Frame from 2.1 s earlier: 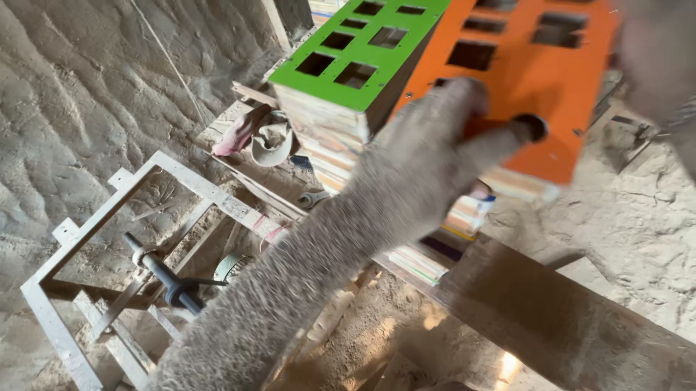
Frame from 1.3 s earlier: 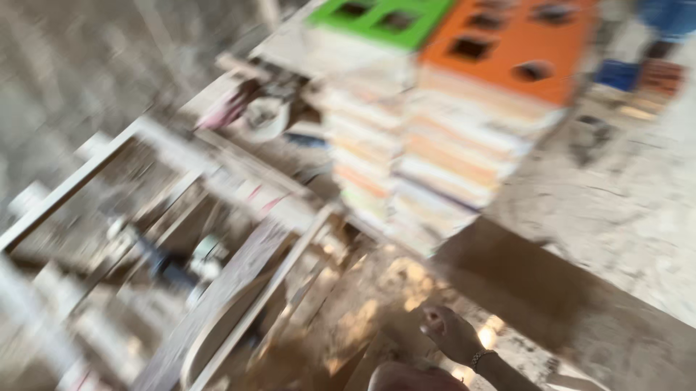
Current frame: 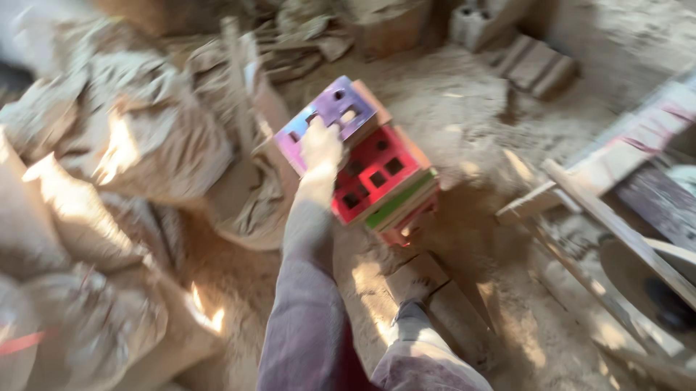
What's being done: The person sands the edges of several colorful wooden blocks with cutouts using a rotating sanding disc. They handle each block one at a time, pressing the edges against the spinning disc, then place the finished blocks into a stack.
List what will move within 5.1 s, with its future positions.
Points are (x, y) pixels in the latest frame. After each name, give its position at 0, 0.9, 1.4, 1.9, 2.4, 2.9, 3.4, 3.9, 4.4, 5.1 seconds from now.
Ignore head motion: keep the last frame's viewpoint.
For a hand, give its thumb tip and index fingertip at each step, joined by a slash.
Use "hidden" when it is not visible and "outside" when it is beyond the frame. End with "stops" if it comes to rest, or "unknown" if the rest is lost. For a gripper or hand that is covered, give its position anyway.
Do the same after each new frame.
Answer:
purple wooden block with cutouts: (327, 123) (569, 382) (577, 279) (562, 260) (641, 340) outside outside (558, 296) (596, 330) outside
left hand: (337, 130)/(332, 128) (526, 342)/(509, 326) (540, 235)/(527, 237) (526, 213)/(504, 214) (609, 286)/(582, 282) outside/(658, 343) (580, 367)/(585, 345) (547, 253)/(531, 260) (591, 289)/(572, 293) (687, 387)/(622, 347)
right hand: (536, 370)/(548, 367) outside (648, 326)/(609, 312) (637, 304)/(598, 295) outside/(683, 385) outside outside/(686, 388) (618, 304)/(591, 287) (663, 343)/(632, 332) outside

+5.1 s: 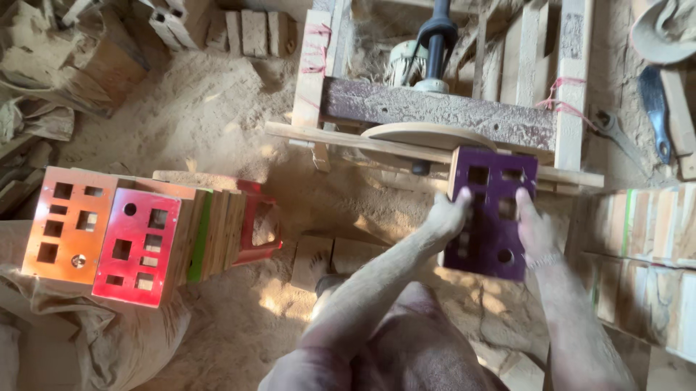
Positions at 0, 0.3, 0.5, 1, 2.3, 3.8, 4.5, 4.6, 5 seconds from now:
purple wooden block with cutouts: (489, 213) (434, 285) (390, 265) (365, 173) (501, 183) (414, 198) (486, 209) (498, 216) (451, 254)
left hand: (473, 195)/(438, 197) (403, 275)/(404, 233) (353, 271)/(358, 240) (316, 163)/(328, 179) (453, 177)/(433, 184) (388, 169)/(392, 179) (465, 182)/(454, 194) (478, 197)/(463, 205) (398, 226)/(410, 218)
right hand: (519, 197)/(507, 214) (436, 265)/(448, 247) (405, 252)/(433, 207) (424, 171)/(402, 181) (551, 185)/(534, 201) (448, 171)/(425, 183) (518, 186)/(499, 203) (528, 201)/(508, 212) (490, 233)/(500, 213)

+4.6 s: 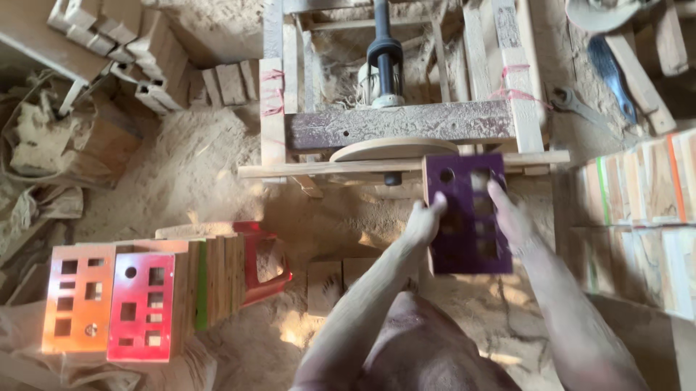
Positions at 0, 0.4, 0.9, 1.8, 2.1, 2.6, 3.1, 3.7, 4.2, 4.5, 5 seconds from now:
purple wooden block with cutouts: (468, 213) (425, 260) (422, 202) (384, 227) (384, 258) (391, 237) (386, 226) (343, 233) (412, 231) (415, 205) (385, 227)
left hand: (441, 199)/(434, 208) (367, 242)/(381, 232) (362, 200)/(377, 201) (348, 197)/(348, 198) (364, 258)/(355, 229) (339, 253)/(349, 254) (344, 245)/(351, 255) (304, 211)/(310, 216) (360, 226)/(365, 231) (358, 203)/(368, 209) (344, 191)/(351, 201)
right hand: (493, 193)/(480, 207) (461, 232)/(471, 210) (466, 181)/(458, 191) (426, 250)/(425, 256) (409, 265)/(420, 230) (439, 205)/(434, 202) (419, 178)/(432, 183) (398, 241)/(398, 238) (458, 211)/(454, 222) (455, 182)/(450, 189) (432, 225)/(423, 229)

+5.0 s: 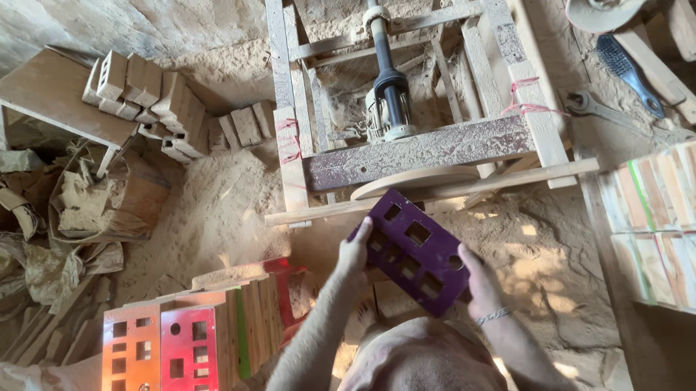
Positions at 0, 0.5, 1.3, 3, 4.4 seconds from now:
purple wooden block with cutouts: (413, 252) (411, 292) (416, 250) outside hidden
left hand: (368, 221)/(376, 229) (392, 269)/(382, 250) (375, 273)/(383, 278) outside (251, 311)/(231, 309)
right hand: (462, 246)/(452, 250) (433, 286)/(439, 260) (437, 200)/(461, 205) unknown

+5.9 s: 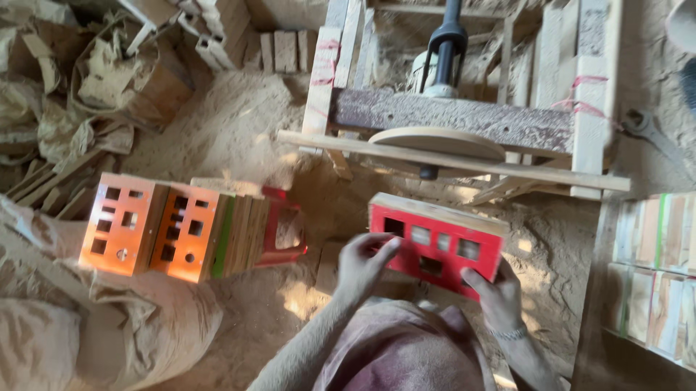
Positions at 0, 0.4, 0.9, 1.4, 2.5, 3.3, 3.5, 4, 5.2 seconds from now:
red wooden block with cutouts: (437, 245) (382, 186) (352, 152) (432, 154) (363, 232) (388, 177) (425, 179) (478, 208) (348, 158)
left hand: (392, 241)/(383, 235) (345, 188)/(353, 198) (318, 155)/(324, 171) (394, 174)/(390, 189) (380, 224)/(386, 219) (373, 175)/(377, 190) (412, 182)/(410, 197) (478, 203)/(441, 190) (319, 154)/(330, 173)
right hand: (465, 271)/(473, 252) (447, 198)/(434, 196) (409, 164)/(396, 177) (494, 183)/(482, 192) (435, 214)/(437, 205) (436, 183)/(430, 188) (475, 190)/(468, 198) (518, 210)/(518, 213) (416, 167)/(410, 175)

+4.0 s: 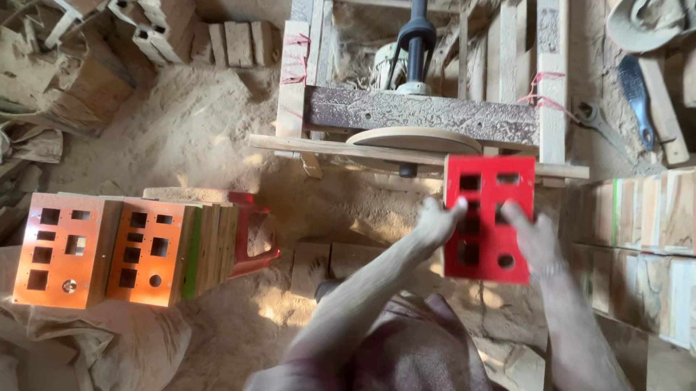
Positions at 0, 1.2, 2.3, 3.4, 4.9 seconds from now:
red wooden block with cutouts: (488, 217) (348, 177) (495, 195) (375, 204) (456, 258)
left hand: (466, 202)/(427, 190) (302, 160)/(313, 178) (447, 195)/(412, 191) (349, 174)/(352, 190) (421, 249)/(415, 231)
right hand: (504, 207)/(501, 209) (403, 169)/(395, 176) (537, 194)/(537, 206) (404, 180)/(392, 191) (491, 249)/(496, 221)

